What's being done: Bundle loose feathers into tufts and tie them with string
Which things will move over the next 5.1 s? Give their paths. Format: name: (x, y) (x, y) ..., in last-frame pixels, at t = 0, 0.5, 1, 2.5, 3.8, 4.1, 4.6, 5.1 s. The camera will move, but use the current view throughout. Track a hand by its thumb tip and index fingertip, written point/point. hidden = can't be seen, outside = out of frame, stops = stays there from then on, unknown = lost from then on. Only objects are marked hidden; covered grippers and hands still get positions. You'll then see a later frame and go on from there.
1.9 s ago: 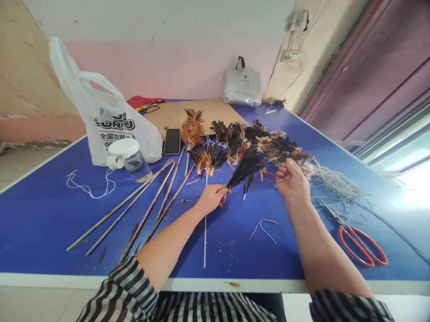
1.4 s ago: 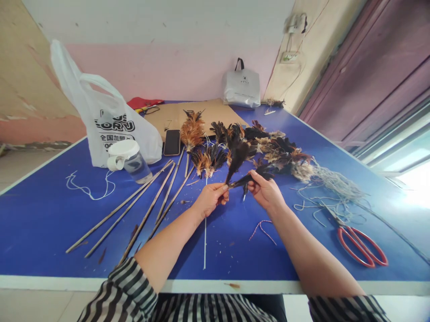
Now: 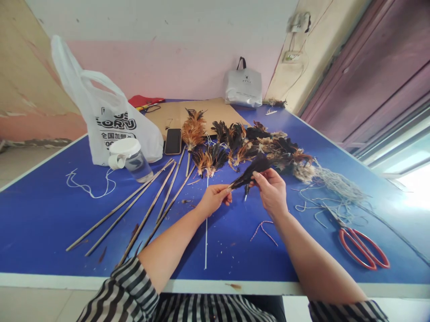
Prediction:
bunch of black feathers: (249, 172) (239, 160) (252, 172) (224, 161) (235, 167) (232, 163) (239, 169) (251, 179)
short piece of string: (261, 224) (261, 224) (261, 224) (261, 224) (265, 225) (268, 188) (251, 184) (276, 183)
left hand: (234, 190)/(232, 199) (223, 179)/(224, 184) (238, 194)/(242, 195) (233, 190)/(234, 191) (240, 197)/(239, 198) (238, 195)/(238, 196) (244, 203)/(247, 204) (245, 209)/(245, 210)
right hand: (257, 174)/(257, 171) (255, 173)/(255, 169) (242, 183)/(243, 183) (233, 201)/(235, 172) (260, 212)/(258, 214) (268, 189)/(271, 188) (251, 186)/(253, 187) (288, 181)/(290, 180)

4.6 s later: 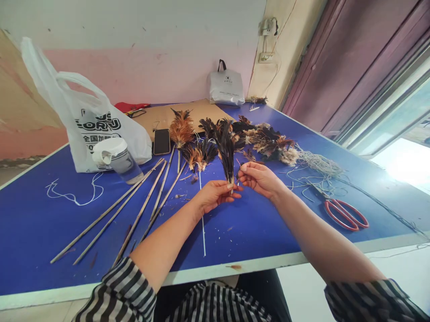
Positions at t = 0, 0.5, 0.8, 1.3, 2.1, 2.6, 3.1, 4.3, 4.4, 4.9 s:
bunch of black feathers: (227, 156) (239, 163) (226, 153) (231, 156) (223, 151) (223, 152) (223, 154) (235, 159) (228, 155) (229, 157)
short piece of string: (240, 167) (262, 163) (252, 179) (241, 189) (232, 185) (228, 189) (233, 184) (231, 183) stops
left hand: (235, 186)/(238, 188) (237, 191)/(238, 193) (231, 183)/(235, 185) (233, 187)/(233, 191) (227, 180)/(227, 183) (225, 181)/(228, 182) (228, 181)/(229, 185) (233, 184)/(233, 188) (231, 182)/(231, 185) (231, 185)/(234, 188)
right hand: (240, 169)/(243, 171) (273, 160)/(275, 160) (256, 180)/(254, 178) (239, 188)/(237, 188) (231, 187)/(231, 187) (229, 189)/(225, 185) (236, 183)/(236, 187) (232, 182)/(233, 186) (232, 180)/(232, 183) (231, 184)/(230, 184)

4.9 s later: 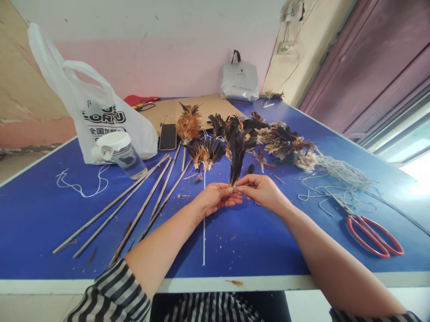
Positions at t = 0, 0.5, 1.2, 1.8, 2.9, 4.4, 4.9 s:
bunch of black feathers: (237, 158) (244, 162) (224, 156) (227, 158) (264, 209) (245, 156) (242, 160)
short piece of string: (234, 188) (239, 187) (230, 189) (232, 187) (239, 197) (236, 184) (235, 187)
left hand: (237, 189)/(240, 193) (237, 190)/(238, 192) (229, 183)/(233, 184) (234, 183)/(237, 185) (233, 203)/(238, 209) (237, 184)/(236, 190) (237, 187)/(236, 195)
right hand: (238, 189)/(236, 188) (245, 187)/(240, 190) (234, 193)/(235, 180) (234, 192)/(238, 181) (242, 191)/(242, 195) (241, 184)/(238, 188) (239, 190)/(235, 195)

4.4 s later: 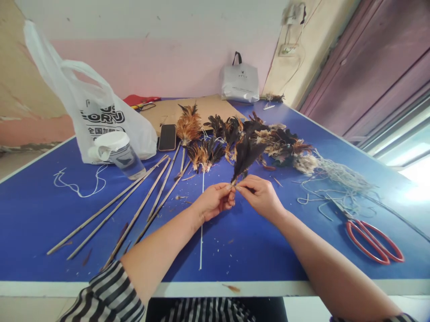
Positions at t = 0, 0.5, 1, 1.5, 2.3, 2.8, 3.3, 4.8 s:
bunch of black feathers: (245, 158) (241, 162) (234, 173) (235, 176) (229, 161) (232, 160) (232, 159) (236, 174)
short piece of string: (234, 186) (234, 189) (229, 192) (228, 193) (227, 188) (226, 191) (230, 187) (229, 189)
left hand: (236, 186)/(234, 192) (236, 189)/(234, 197) (232, 191)/(236, 195) (230, 192)/(235, 195) (226, 184)/(233, 186) (230, 182)/(234, 187) (228, 185)/(231, 190) (233, 193)/(229, 194)
right hand: (240, 187)/(236, 191) (238, 192)/(234, 197) (237, 191)/(232, 196) (235, 196)/(229, 197) (230, 190)/(234, 195) (227, 194)/(228, 199) (232, 191)/(232, 196) (232, 187)/(232, 191)

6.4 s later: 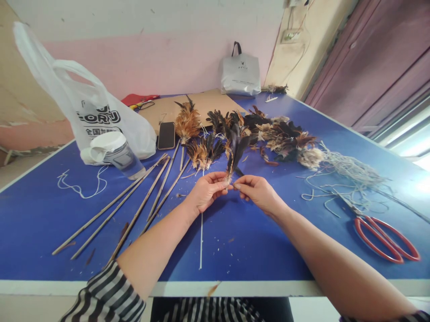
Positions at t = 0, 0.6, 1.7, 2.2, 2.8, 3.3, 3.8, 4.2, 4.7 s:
bunch of black feathers: (234, 157) (245, 161) (246, 161) (244, 165) (241, 171) (227, 175) (227, 176) (226, 173) (228, 172)
short piece of string: (231, 184) (230, 185) (238, 187) (238, 189) (237, 190) (234, 194) (234, 191) (230, 192) (229, 194)
left hand: (229, 184)/(226, 176) (233, 187)/(229, 184) (235, 195)/(234, 192) (242, 201)/(239, 205) (237, 191)/(235, 197) (239, 195)/(236, 200) (237, 201)/(234, 199) (237, 199)/(233, 198) (233, 201)/(235, 200)
right hand: (235, 185)/(235, 187) (235, 187)/(233, 190) (239, 183)/(243, 186) (240, 182)/(241, 184) (235, 190)/(241, 192) (234, 195)/(232, 184) (235, 188)/(236, 184) (229, 192)/(232, 192) (230, 195)/(231, 196)

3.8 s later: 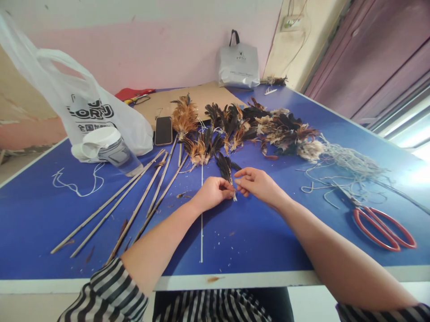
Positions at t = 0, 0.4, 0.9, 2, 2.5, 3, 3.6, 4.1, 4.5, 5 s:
left hand: (237, 195)/(234, 193) (236, 193)/(233, 192) (232, 195)/(234, 194) (236, 193)/(232, 192) (237, 191)/(231, 189) (236, 196)/(231, 192) (232, 194)/(231, 193) (228, 191)/(230, 196) stops
right hand: (235, 183)/(236, 178) (229, 186)/(232, 187) (230, 189)/(231, 190) (238, 187)/(232, 189) (240, 190)/(237, 193) (238, 190)/(231, 189) (237, 190)/(228, 192) (235, 190)/(230, 192) stops

